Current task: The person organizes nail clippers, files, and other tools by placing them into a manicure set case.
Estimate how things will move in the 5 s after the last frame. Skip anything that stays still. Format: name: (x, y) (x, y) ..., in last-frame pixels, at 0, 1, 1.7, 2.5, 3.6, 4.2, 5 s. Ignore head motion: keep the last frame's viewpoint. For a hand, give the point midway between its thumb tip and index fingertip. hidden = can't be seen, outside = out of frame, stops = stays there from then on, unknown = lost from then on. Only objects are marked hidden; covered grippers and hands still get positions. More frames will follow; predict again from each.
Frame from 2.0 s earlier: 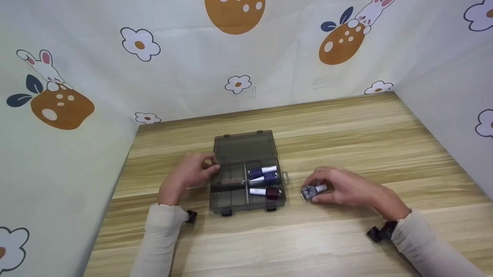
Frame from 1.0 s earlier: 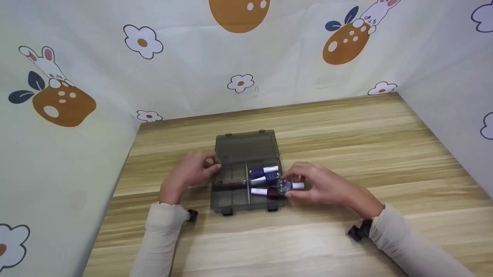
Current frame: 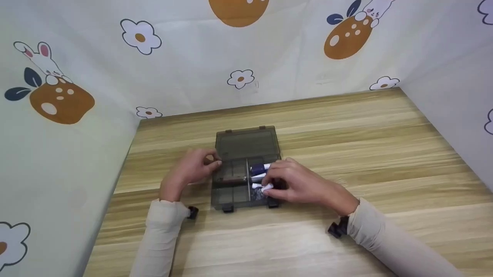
right hand: (262, 192) (285, 186) (309, 181) (335, 186) (338, 187) (332, 183) (319, 175)

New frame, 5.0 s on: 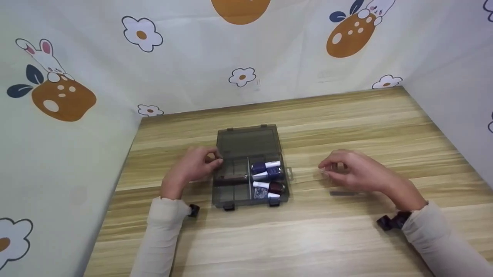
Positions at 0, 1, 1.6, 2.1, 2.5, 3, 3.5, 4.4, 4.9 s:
small clear plastic nail tip: (322, 169) (281, 176) (259, 183) (250, 186) (248, 187) (236, 193) stops
right hand: (320, 174) (278, 181) (258, 188) (248, 189) (246, 190) (250, 189) (264, 186) (298, 176) (315, 178)

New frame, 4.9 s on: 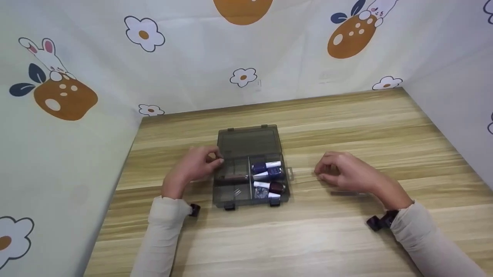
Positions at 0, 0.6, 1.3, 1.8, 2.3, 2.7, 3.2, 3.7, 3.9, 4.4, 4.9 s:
small clear plastic nail tip: hidden hidden hidden (326, 173) (323, 173) (318, 171) (305, 171) (291, 172) (286, 174) (278, 178) (268, 179)
right hand: (315, 178) (327, 183) (325, 180) (326, 179) (323, 176) (316, 175) (304, 176) (290, 177) (286, 179) (276, 182) (267, 183)

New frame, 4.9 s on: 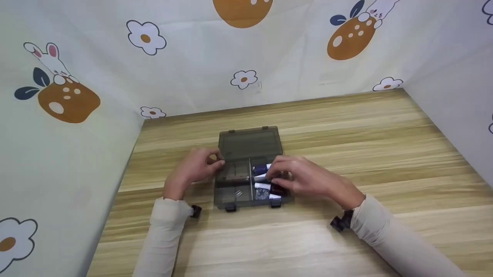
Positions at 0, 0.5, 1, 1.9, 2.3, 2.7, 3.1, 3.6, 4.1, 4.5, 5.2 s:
small clear plastic nail tip: (269, 180) (260, 182) (250, 188) (248, 193) stops
right hand: (268, 184) (258, 186) (247, 191) (248, 192) (256, 187) (269, 186) (282, 184) (300, 183) (317, 184) (324, 193) (333, 197)

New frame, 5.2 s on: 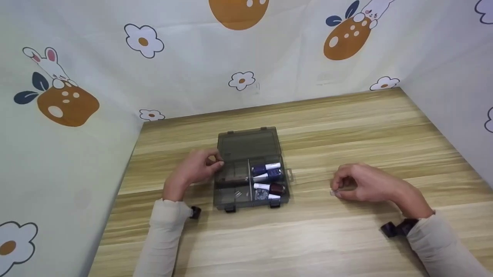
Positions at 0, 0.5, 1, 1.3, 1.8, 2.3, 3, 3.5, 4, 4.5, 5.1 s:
thin metal nail file: (339, 193) (336, 192) (333, 190) (331, 188) (325, 187) (318, 183) (304, 180) (294, 178) (285, 173) (276, 173) (261, 177)
right hand: (332, 196) (330, 195) (327, 193) (326, 191) (321, 189) (314, 187) (300, 185) (288, 181) (281, 177) (273, 176) (257, 180)

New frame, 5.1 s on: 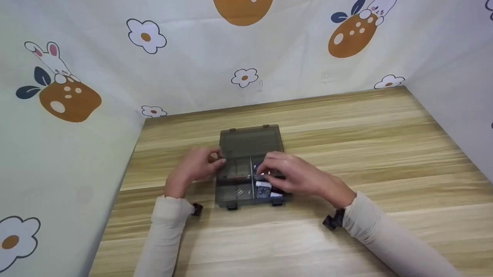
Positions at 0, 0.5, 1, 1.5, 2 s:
thin metal nail file: (263, 175) (251, 180) (241, 187) (236, 194) (238, 195)
right hand: (259, 178) (247, 184) (235, 192) (232, 195) (238, 187)

